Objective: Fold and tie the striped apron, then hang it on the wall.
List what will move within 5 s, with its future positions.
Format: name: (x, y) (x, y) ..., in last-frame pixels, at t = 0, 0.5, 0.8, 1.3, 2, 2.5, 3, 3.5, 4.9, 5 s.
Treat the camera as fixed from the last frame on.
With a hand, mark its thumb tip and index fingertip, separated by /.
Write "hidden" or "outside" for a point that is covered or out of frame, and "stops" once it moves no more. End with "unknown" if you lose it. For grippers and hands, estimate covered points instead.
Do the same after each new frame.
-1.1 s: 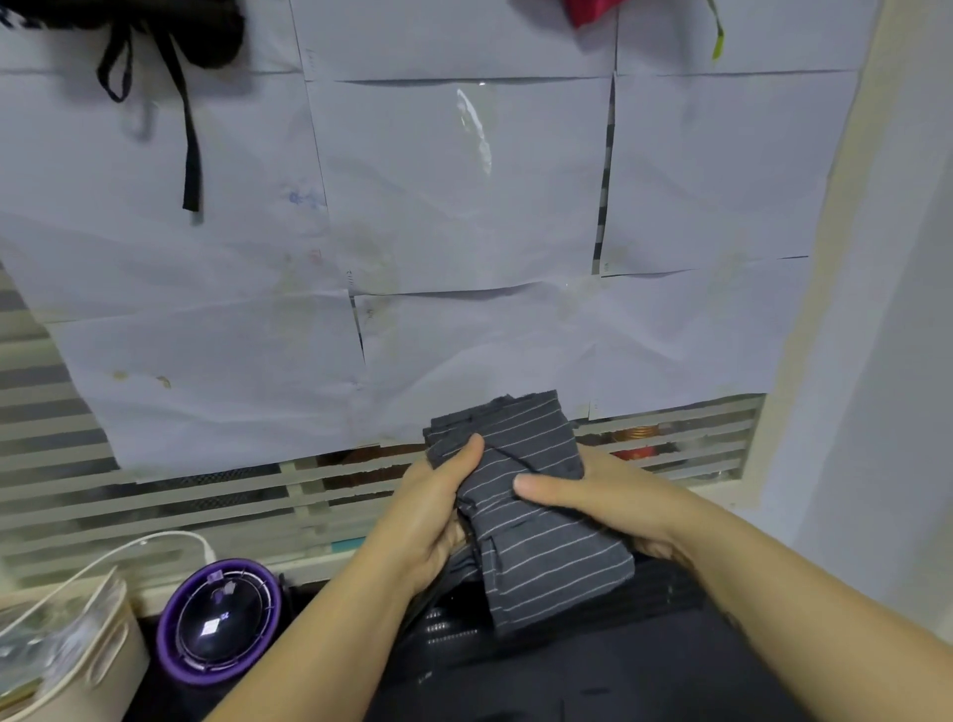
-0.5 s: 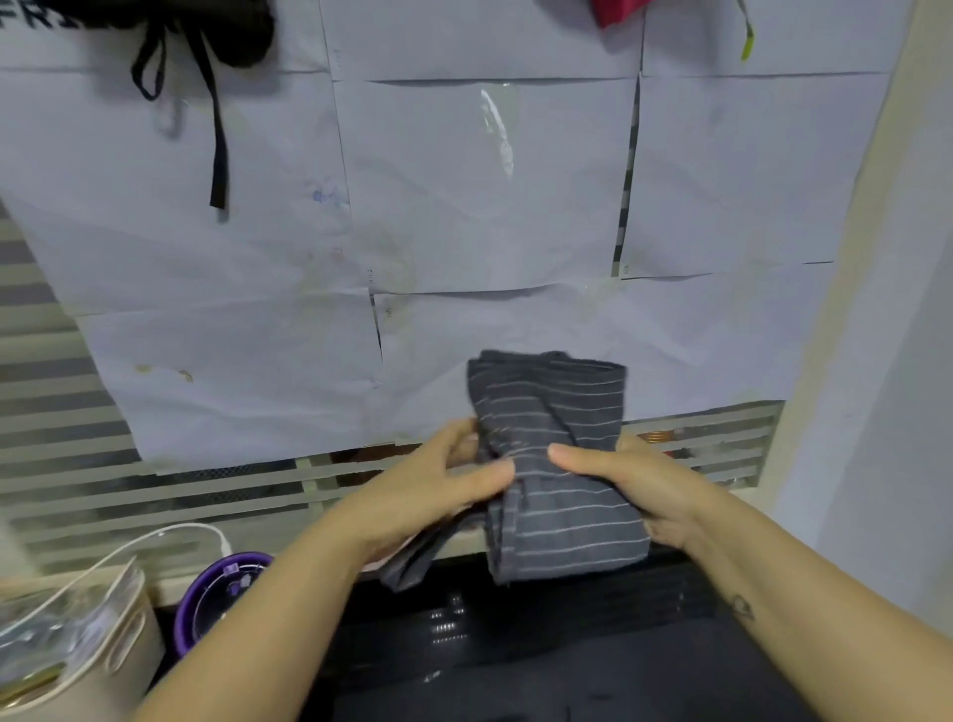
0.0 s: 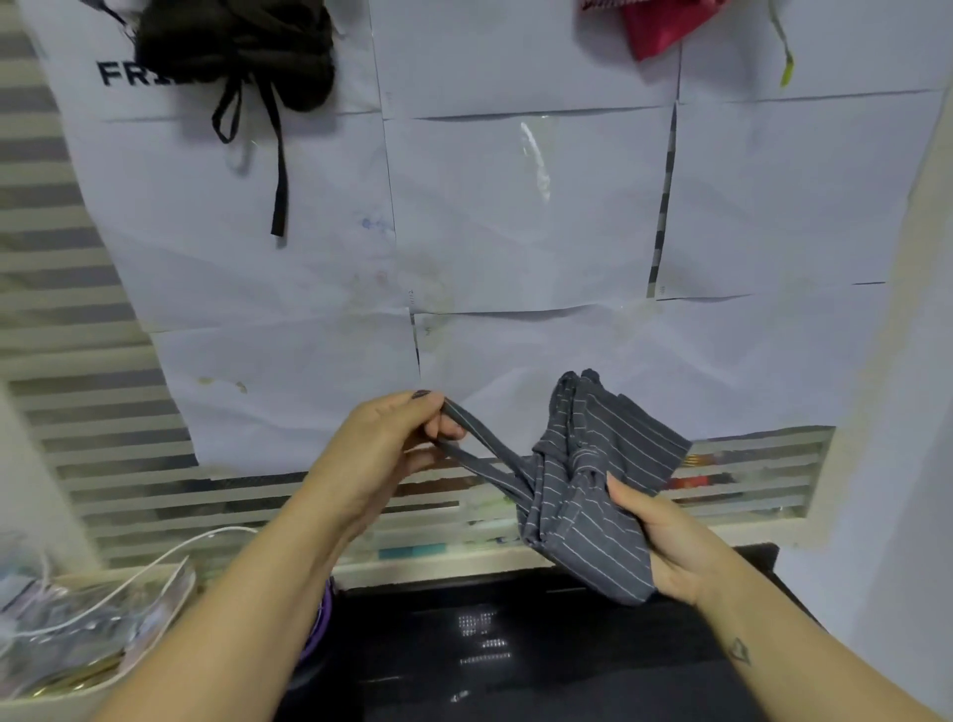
gray striped apron: (599, 484) (587, 465) (582, 482) (571, 477) (581, 522) (542, 515) (530, 480) (511, 430) (349, 479) (298, 517)
left hand: (442, 393)/(443, 430) (537, 440)/(507, 396) (533, 449)/(521, 394) (528, 452)/(529, 369) (573, 506)/(552, 410) (508, 489)/(542, 427) (485, 486)/(509, 412) (485, 418)/(464, 406) (321, 487)/(301, 391) (247, 517)/(255, 413)
right hand: (603, 494)/(559, 476) (586, 494)/(558, 450) (563, 476)/(564, 456) (545, 459)/(527, 441) (533, 481)/(526, 483) (552, 401)/(546, 399) (551, 413)/(547, 409) (506, 462)/(540, 420) (306, 418)/(330, 419) (220, 434)/(270, 443)

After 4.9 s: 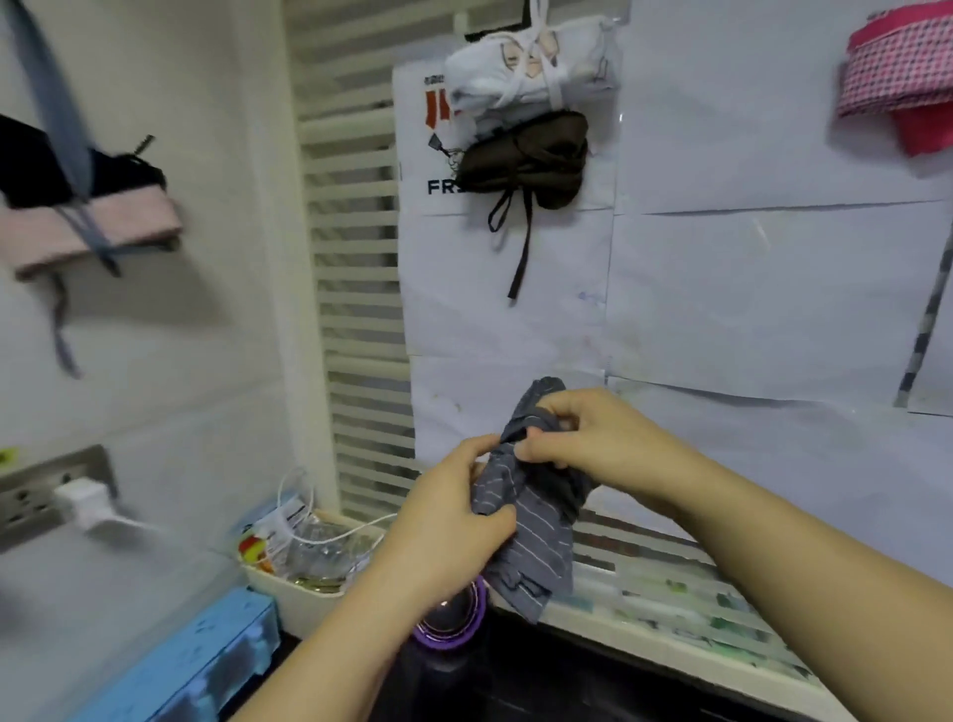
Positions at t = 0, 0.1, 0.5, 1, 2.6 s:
gray striped apron: (533, 503) (495, 520) (265, 481) outside outside
left hand: (511, 502)/(509, 426) (461, 508)/(477, 434) (207, 439)/(152, 309) outside outside
right hand: (512, 447)/(532, 453) (461, 444)/(488, 459) (224, 361)/(260, 405) outside outside

